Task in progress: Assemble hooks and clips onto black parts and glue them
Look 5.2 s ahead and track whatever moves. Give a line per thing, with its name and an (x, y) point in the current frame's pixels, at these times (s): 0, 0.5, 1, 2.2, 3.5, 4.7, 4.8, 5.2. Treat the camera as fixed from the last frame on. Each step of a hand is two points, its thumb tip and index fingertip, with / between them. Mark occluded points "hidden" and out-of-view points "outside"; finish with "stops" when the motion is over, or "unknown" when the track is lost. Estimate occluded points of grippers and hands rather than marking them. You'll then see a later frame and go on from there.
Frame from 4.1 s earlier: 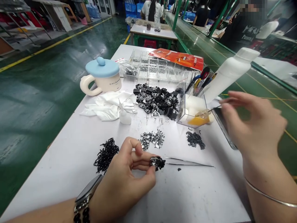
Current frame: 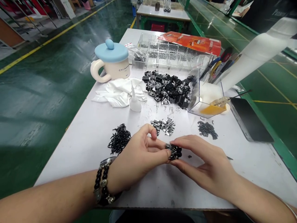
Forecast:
black plastic part with metal clips: (174, 152) (174, 152) (174, 151) (174, 155) (183, 205) (179, 165) (181, 165) (184, 168)
left hand: (172, 152)/(155, 140) (172, 153)/(157, 140) (172, 153)/(157, 139) (172, 162)/(161, 158) outside/(186, 195) (184, 170)/(182, 160) (184, 172)/(180, 161) (187, 178)/(184, 168)
right hand: (177, 160)/(174, 145) (177, 160)/(173, 148) (178, 160)/(172, 147) (173, 122)/(169, 115) (133, 141)/(132, 145) (194, 170)/(187, 169) (194, 172)/(189, 172) (200, 172)/(192, 174)

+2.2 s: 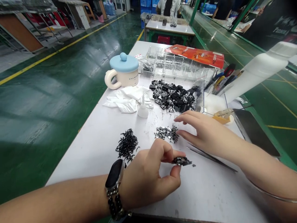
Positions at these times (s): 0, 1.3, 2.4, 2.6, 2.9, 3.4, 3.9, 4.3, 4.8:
black plastic part with metal clips: (181, 162) (189, 211) (185, 172) (187, 172) (190, 175) (192, 179) (196, 183) (195, 185) (192, 182)
left hand: (179, 169)/(170, 163) outside/(192, 202) (190, 177)/(187, 168) (190, 179)/(186, 169) (193, 185)/(190, 176) (196, 189)/(192, 180) (196, 190)/(198, 188) (194, 190)/(200, 191) (197, 191)/(195, 185)
right hand: (179, 130)/(175, 123) (140, 146)/(139, 150) (199, 177)/(193, 176) (200, 179)/(195, 179) (205, 180)/(198, 181) unknown

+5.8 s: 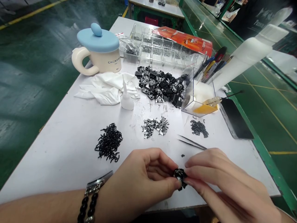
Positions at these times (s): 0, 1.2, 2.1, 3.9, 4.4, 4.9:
black plastic part with metal clips: (180, 177) (182, 180) (182, 178) (188, 185) (188, 191) (187, 184)
left hand: (187, 191)/(179, 175) (185, 188)/(183, 182) (186, 187)/(179, 176) (186, 192)/(186, 193) (187, 202)/(185, 204) (191, 190)/(179, 170)
right hand: (195, 178)/(188, 176) (192, 178)/(192, 184) (200, 180)/(191, 181) (198, 188)/(202, 194) (198, 189)/(192, 186) (216, 126)/(216, 126)

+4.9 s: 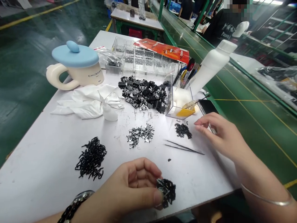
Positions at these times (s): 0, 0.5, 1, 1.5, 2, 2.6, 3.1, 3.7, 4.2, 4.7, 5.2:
black plastic part with metal clips: (166, 191) (161, 183) (158, 177) (157, 180) (157, 177) (157, 178) (157, 176) (153, 169) (157, 175) (167, 185) (162, 195)
small black hook: hidden (189, 125) (197, 168) (164, 183) (162, 179) (162, 183) (161, 182) hidden hidden hidden hidden
left hand: (168, 197)/(160, 178) (165, 188)/(167, 172) (162, 180)/(164, 164) (163, 185)/(161, 169) (162, 183)/(161, 167) (163, 182)/(160, 171) (161, 176)/(160, 170) (155, 164)/(159, 171) (157, 172)/(162, 169) (161, 215)/(175, 178) (152, 197)/(171, 191)
right hand: (194, 128)/(195, 128) (191, 125)/(189, 126) (194, 169)/(201, 170) (167, 188)/(170, 184) (167, 183)/(165, 183) (171, 179)/(168, 186) (174, 178)/(165, 183) (168, 181)/(160, 175) (162, 190)/(164, 163) (168, 197)/(167, 175) (163, 207)/(160, 189)

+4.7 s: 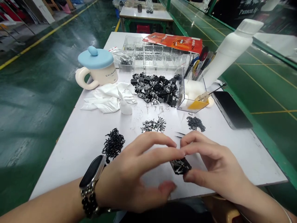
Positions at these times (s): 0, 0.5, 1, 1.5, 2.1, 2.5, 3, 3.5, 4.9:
black plastic part with metal clips: (180, 165) (175, 173) (165, 156) (164, 155) (164, 155) (163, 159) (162, 160) (161, 162) (167, 157)
black tweezers: (182, 135) (182, 135) (182, 135) (182, 135) (182, 135) (182, 135) (182, 135) (182, 135) (193, 164)
left hand: (175, 187)/(187, 157) (166, 174)/(183, 171) (168, 161)/(168, 159) (171, 162)/(165, 159) (170, 161)/(164, 157) (158, 161)/(165, 159) (158, 162)/(165, 158) (159, 164)/(164, 163) (161, 160)/(169, 158)
right hand: (180, 176)/(180, 157) (176, 182)/(173, 169) (140, 121)/(145, 98) (127, 118)/(133, 109) (138, 113)/(139, 103) (173, 129)/(173, 131) (180, 165)/(167, 165) (174, 165)/(166, 168) (202, 170)/(191, 162)

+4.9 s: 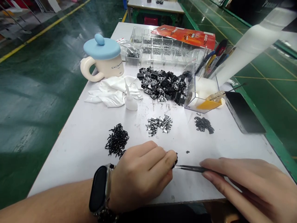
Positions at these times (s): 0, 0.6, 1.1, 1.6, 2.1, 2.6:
black plastic part with metal clips: (175, 159) (174, 161) (172, 152) (166, 142) (166, 142) (166, 146)
black tweezers: (208, 170) (215, 164) (220, 160) (193, 159) (207, 145) (196, 147)
left hand: (169, 161)/(178, 160) (171, 165)/(175, 161) (176, 161)/(173, 157) (171, 142)/(170, 147) (173, 144)/(170, 139) (174, 148)/(168, 147)

